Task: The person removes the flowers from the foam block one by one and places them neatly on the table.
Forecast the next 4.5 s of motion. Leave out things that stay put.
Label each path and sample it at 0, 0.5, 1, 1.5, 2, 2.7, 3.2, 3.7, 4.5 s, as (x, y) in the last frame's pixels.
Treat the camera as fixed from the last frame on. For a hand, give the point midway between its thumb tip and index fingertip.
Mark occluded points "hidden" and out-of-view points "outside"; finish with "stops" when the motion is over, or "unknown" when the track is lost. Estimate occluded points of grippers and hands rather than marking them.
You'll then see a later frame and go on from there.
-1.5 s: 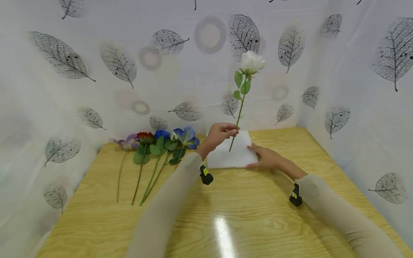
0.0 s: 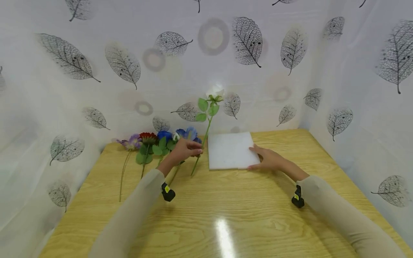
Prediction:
white rose with green stem: (208, 128) (206, 139) (203, 148) (201, 153) (201, 157) (203, 160) (201, 161) stops
left hand: (202, 149) (201, 158) (199, 164) (198, 168) (199, 172) (200, 174) (199, 176) stops

